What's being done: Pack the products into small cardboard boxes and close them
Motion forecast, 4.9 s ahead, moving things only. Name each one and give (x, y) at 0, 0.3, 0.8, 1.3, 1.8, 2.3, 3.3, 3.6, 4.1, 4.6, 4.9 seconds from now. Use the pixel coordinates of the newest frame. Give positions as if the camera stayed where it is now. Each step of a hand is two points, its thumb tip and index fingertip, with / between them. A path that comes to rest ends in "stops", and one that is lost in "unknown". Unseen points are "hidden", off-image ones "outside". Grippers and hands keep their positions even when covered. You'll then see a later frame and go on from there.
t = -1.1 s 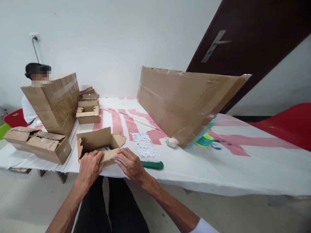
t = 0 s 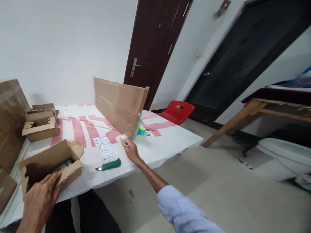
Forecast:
small cardboard box: (51, 172) (50, 171) (52, 169) (51, 168) (58, 172) (52, 169) stops
left hand: (56, 182)/(61, 173) (55, 185)/(60, 173) (58, 184)/(62, 173) (58, 184)/(61, 173) (60, 194)/(64, 178) (56, 187)/(60, 175) stops
right hand: (122, 142)/(124, 147) (123, 134)/(126, 141) (115, 146)/(115, 150) (123, 135)/(124, 139) (122, 139)/(123, 144) (122, 139)/(122, 141) (123, 140)/(121, 140) (120, 140)/(120, 139) (122, 140)/(122, 139) stops

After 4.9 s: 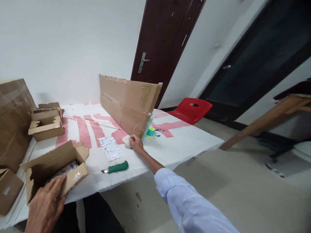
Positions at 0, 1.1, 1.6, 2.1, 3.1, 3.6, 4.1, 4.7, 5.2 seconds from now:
small cardboard box: (55, 171) (52, 180) (45, 190) (54, 188) (58, 198) (53, 199) (36, 227) stops
colorful printed packet: (65, 170) (65, 170) (65, 170) (65, 170) (65, 186) (61, 171) (48, 162) (56, 169) (45, 147)
left hand: (60, 190)/(65, 176) (62, 201)/(64, 185) (41, 201)/(32, 186) (44, 216)/(26, 174) (50, 223)/(32, 175) (45, 199)/(31, 166) (30, 175)/(31, 169) (11, 188)/(25, 167) (24, 156)/(25, 145)
right hand: (129, 137)/(129, 139) (126, 140)/(130, 145) (74, 179)/(70, 172) (78, 194)/(73, 187) (76, 181)/(79, 185) (69, 155)/(73, 159) unknown

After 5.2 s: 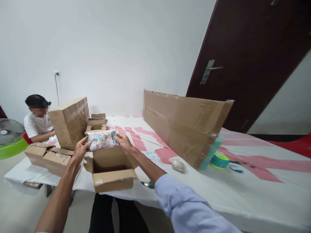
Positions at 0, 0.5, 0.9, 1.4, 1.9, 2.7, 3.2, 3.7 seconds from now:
small cardboard box: (113, 171) (113, 171) (113, 171) (113, 171) (113, 171) (124, 169) (121, 163) (118, 164)
colorful printed packet: (103, 140) (104, 146) (104, 145) (101, 133) (97, 131) (98, 144) (101, 139) (100, 140)
left hand: (94, 141)/(92, 135) (96, 146)/(94, 142) (96, 146)/(95, 146) (91, 134)/(91, 131) (88, 132)/(86, 129) (93, 145)/(89, 143) (96, 138)/(94, 139) (92, 168)/(91, 166)
right hand: (111, 135)/(112, 136) (111, 141)/(112, 144) (111, 139)/(112, 142) (115, 127)/(114, 127) (117, 135)/(119, 133) (132, 160)/(128, 162) (134, 159)/(134, 166) (133, 155)/(132, 160)

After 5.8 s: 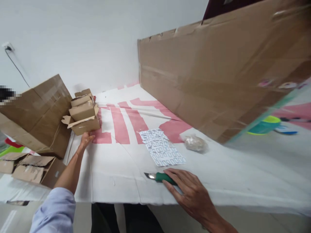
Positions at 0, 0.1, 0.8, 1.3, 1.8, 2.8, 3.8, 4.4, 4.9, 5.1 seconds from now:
small cardboard box: (40, 172) (40, 172) (44, 174) (63, 174) (84, 171) (100, 181) (98, 186) (94, 176) (95, 176) (97, 178)
right hand: (165, 180)/(161, 172) (164, 179)/(161, 172) (163, 184)/(160, 177) (159, 185)/(159, 177) (159, 184)/(159, 176) (142, 175)/(141, 167) (80, 178)/(85, 182) (170, 125)/(171, 125) unknown

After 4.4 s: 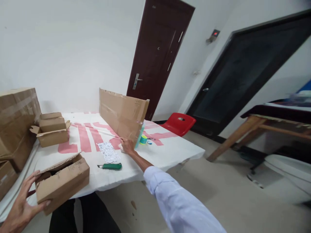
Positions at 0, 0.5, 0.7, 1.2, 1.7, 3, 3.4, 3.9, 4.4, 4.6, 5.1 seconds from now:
small cardboard box: (62, 182) (63, 182) (65, 183) (64, 189) (62, 193) (72, 188) (60, 195) (62, 189) (65, 183) stops
left hand: (47, 195)/(41, 175) (48, 194)/(41, 174) (48, 199)/(40, 174) (45, 206)/(42, 178) (48, 216)/(43, 180) (65, 217)/(51, 180) (43, 220)/(42, 184) (51, 212)/(39, 177) (50, 209)/(37, 174) stops

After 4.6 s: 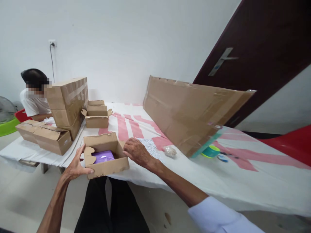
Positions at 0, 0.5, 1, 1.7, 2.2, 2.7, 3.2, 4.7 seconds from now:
purple tissue pack: (103, 157) (103, 157) (103, 157) (112, 136) (104, 138) (102, 137) (100, 139) (99, 123)
left hand: (94, 170)/(85, 142) (94, 170)/(86, 142) (94, 170)/(87, 142) (92, 150)/(86, 135) (94, 141)/(91, 126) (95, 150)/(85, 125) (90, 150)/(94, 131) unknown
right hand: (124, 150)/(125, 152) (108, 161)/(111, 155) (109, 150)/(110, 152) (123, 128)/(128, 132) (119, 128)/(111, 129) (115, 136)/(111, 127) (108, 139)/(109, 135) (112, 130)/(112, 120)

